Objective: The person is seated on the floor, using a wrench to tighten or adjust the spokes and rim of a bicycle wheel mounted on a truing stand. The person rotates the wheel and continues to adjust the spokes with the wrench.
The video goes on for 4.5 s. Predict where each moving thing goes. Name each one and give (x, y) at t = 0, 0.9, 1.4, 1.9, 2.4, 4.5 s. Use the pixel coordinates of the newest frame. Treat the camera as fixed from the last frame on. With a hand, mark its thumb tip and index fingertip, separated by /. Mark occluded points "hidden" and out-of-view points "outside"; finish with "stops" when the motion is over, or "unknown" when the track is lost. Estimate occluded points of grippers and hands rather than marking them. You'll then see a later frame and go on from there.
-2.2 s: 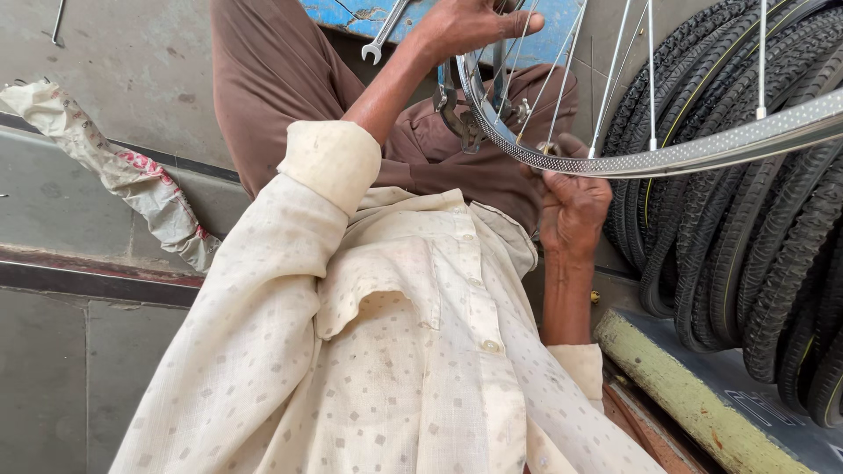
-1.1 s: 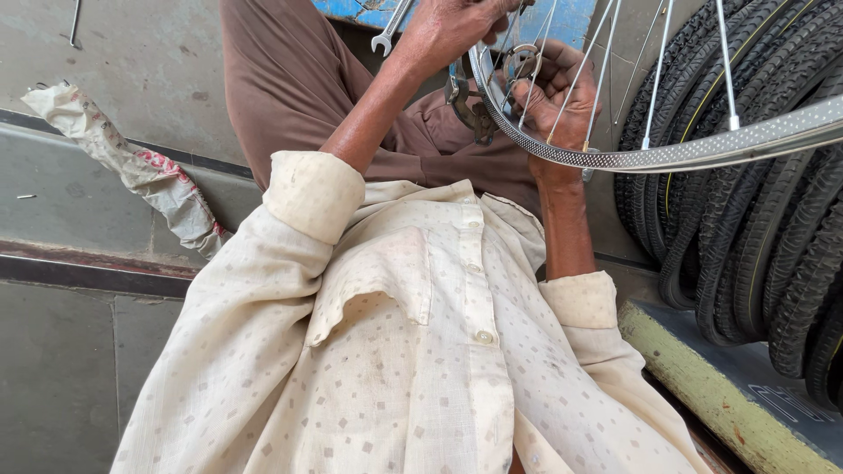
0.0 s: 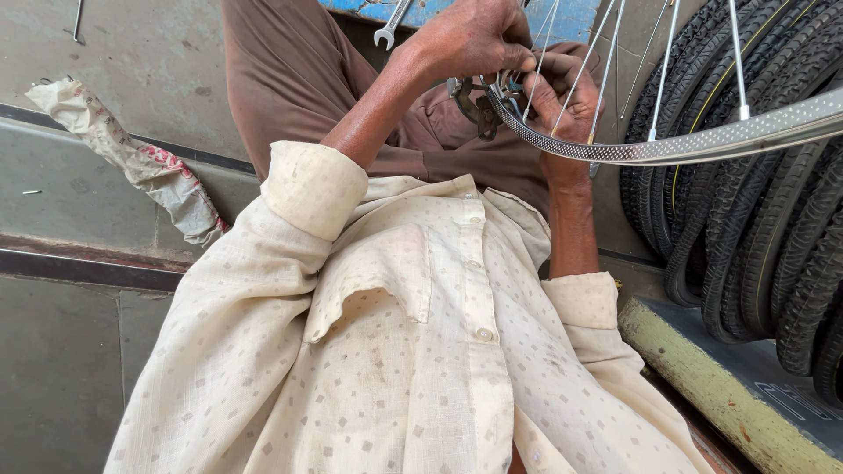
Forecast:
silver spoked bicycle wheel: (632, 154) (739, 115) (778, 80) outside outside outside
small round metal spoke wrench: (510, 83) (614, 57) (657, 25) outside outside outside
left hand: (529, 56)/(522, 53) (641, 42)/(635, 30) (681, 8)/outside outside outside outside
right hand: (534, 78)/(534, 67) (652, 37)/(627, 35) (685, 18)/(681, 6) outside outside outside

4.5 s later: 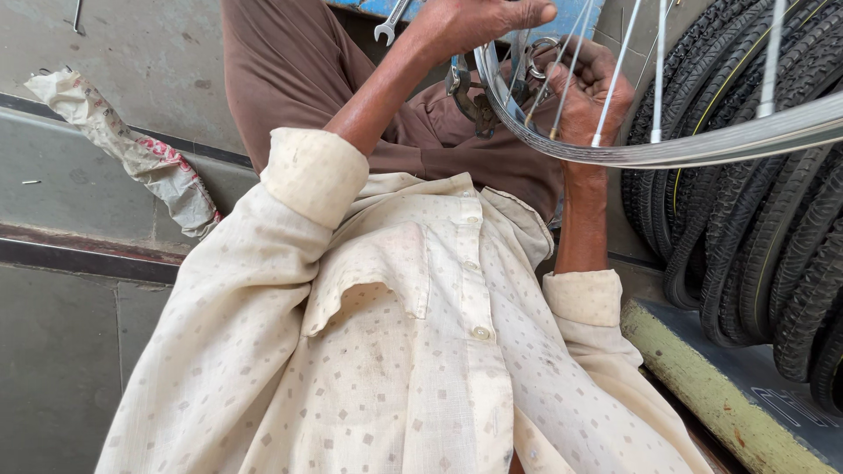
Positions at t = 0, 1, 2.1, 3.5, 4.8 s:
silver spoked bicycle wheel: (635, 155) (588, 177) (600, 182) (667, 158) (682, 160)
small round metal spoke wrench: (541, 58) (461, 103) (479, 104) hidden hidden
left hand: (564, 12)/(531, 13) (519, 78)/(500, 33) (539, 89)/(504, 73) (622, 52)/(579, 33) (639, 52)/(594, 37)
right hand: (548, 65)/(564, 40) (467, 101)/(473, 88) (485, 111)/(487, 99) (532, 75)/(543, 51) (544, 107)/(553, 79)

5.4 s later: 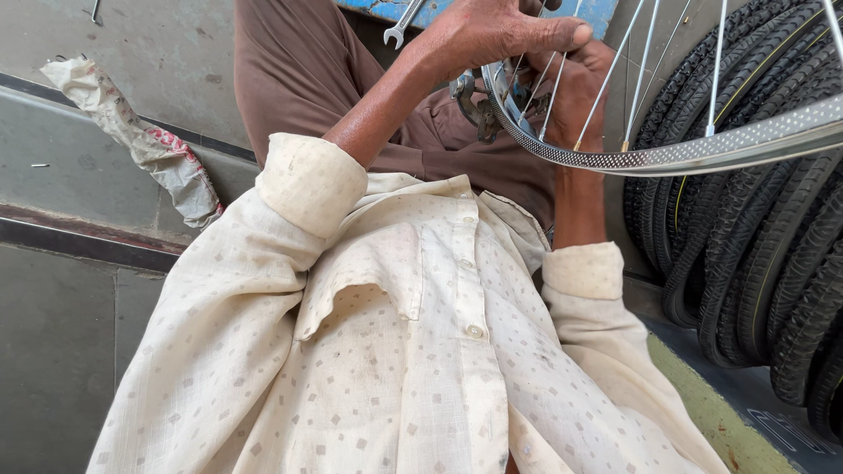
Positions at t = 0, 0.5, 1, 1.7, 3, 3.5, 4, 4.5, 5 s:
silver spoked bicycle wheel: (637, 162) (612, 146) (583, 128) (553, 109) (541, 42) (579, 83) (565, 71) (547, 56) (547, 56)
small round metal spoke wrench: hidden (604, 115) (664, 161) hidden outside (746, 24) (533, 66) (421, 89) (428, 95)
right hand: (540, 44)/(535, 42) (631, 93)/(612, 93) (721, 102)/(671, 97) (402, 116)/(402, 103) outside outside unknown

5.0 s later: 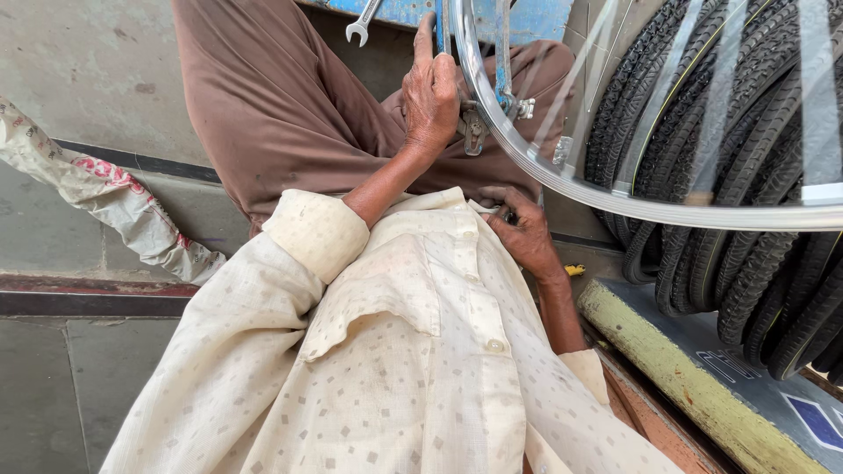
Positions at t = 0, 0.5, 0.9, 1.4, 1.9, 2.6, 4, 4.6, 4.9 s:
silver spoked bicycle wheel: (627, 207) (627, 207) (624, 207) (627, 208) (627, 208) (618, 207) (615, 214) stops
small round metal spoke wrench: (502, 213) (507, 218) (700, 262) hidden hidden hidden (551, 241) (586, 259) (607, 271)
left hand: (445, 60)/(448, 63) (443, 62)/(446, 47) (441, 63)/(449, 60) (435, 61)/(431, 33) (436, 59)/(435, 63) (430, 58)/(432, 64) (421, 69)/(427, 78) (420, 66)/(422, 59) (410, 68)/(392, 22)
right hand: (484, 220)/(482, 191) (483, 220)/(484, 194) (715, 228)/(694, 206) (469, 203)/(475, 182) (470, 212)/(476, 191) (550, 193)/(550, 170) (508, 214)/(530, 179) (468, 195)/(473, 174) (458, 207)/(468, 182)

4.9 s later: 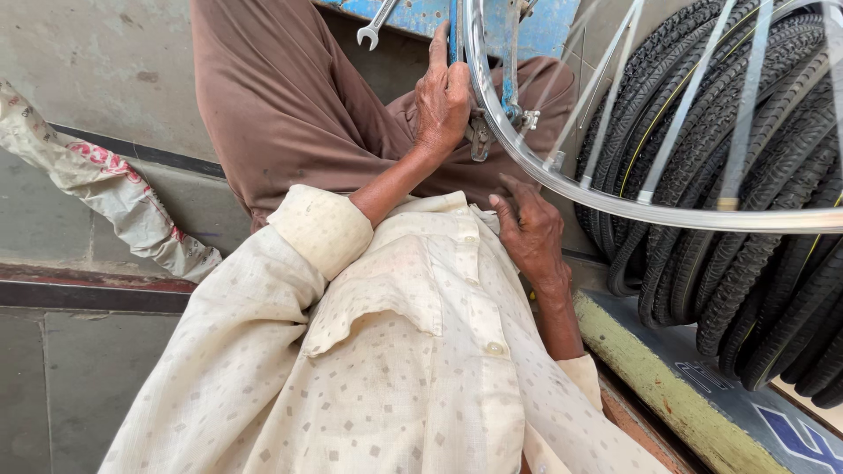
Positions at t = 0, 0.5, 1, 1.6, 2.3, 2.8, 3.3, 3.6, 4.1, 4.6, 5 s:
silver spoked bicycle wheel: (632, 209) (627, 213) (621, 218) (621, 218) (628, 213) (650, 222) (646, 214) (629, 193) stops
small round metal spoke wrench: (640, 252) (681, 268) hidden hidden hidden hidden hidden hidden hidden hidden hidden
left hand: (456, 71)/(440, 29) (457, 74)/(444, 36) (456, 79)/(461, 78) (452, 79)/(452, 59) (457, 76)/(455, 53) (494, 127)/(488, 96) (504, 132)/(490, 104) (473, 73)/(465, 64) (482, 66)/(473, 69) (480, 60)/(471, 61) (476, 61)/(471, 65)
right hand: (492, 199)/(501, 177) (715, 242)/(704, 200) (499, 194)/(506, 169) (467, 218)/(470, 200) (588, 216)/(612, 180) (688, 262)/(687, 219) outside (515, 205)/(516, 191) (541, 199)/(548, 191) (548, 197)/(554, 194) (545, 195)/(551, 184)

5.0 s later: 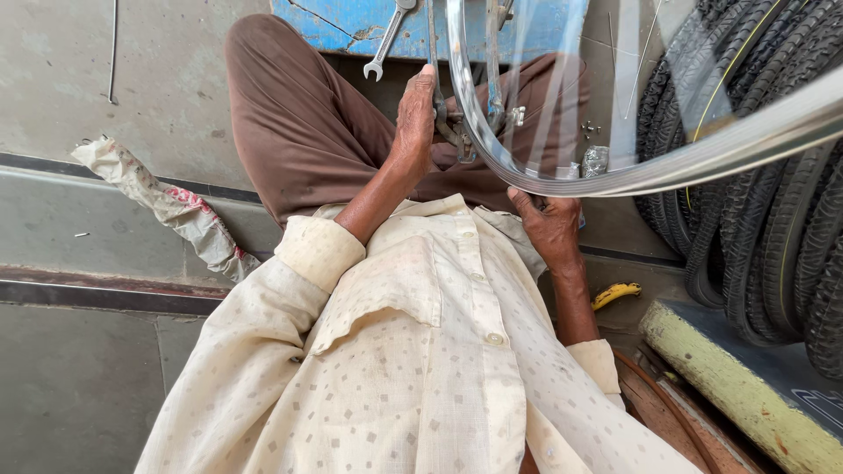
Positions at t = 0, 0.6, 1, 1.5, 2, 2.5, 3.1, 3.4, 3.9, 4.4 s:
silver spoked bicycle wheel: (622, 182) (622, 182) (622, 182) (622, 182) (622, 182) (433, 137) (394, 160) (452, 150) (441, 167) (441, 167)
left hand: (425, 70)/(437, 76) (460, 70)/(481, 90) (491, 77)/(504, 92) (492, 82)/(497, 85) (518, 74)/(509, 65) (278, 46)/outside (311, 99)/(210, 45) (499, 116)/(423, 42) (521, 183)/(537, 126) (515, 175)/(531, 124)
right hand: (510, 190)/(518, 178) (580, 149)/(581, 132) (586, 141)/(584, 121) (579, 134)/(577, 117) (591, 108)/(586, 85) (597, 109)/(583, 89) (590, 111)/(581, 91) (561, 123)/(572, 93) (562, 119)/(567, 101) (565, 113)/(569, 96)

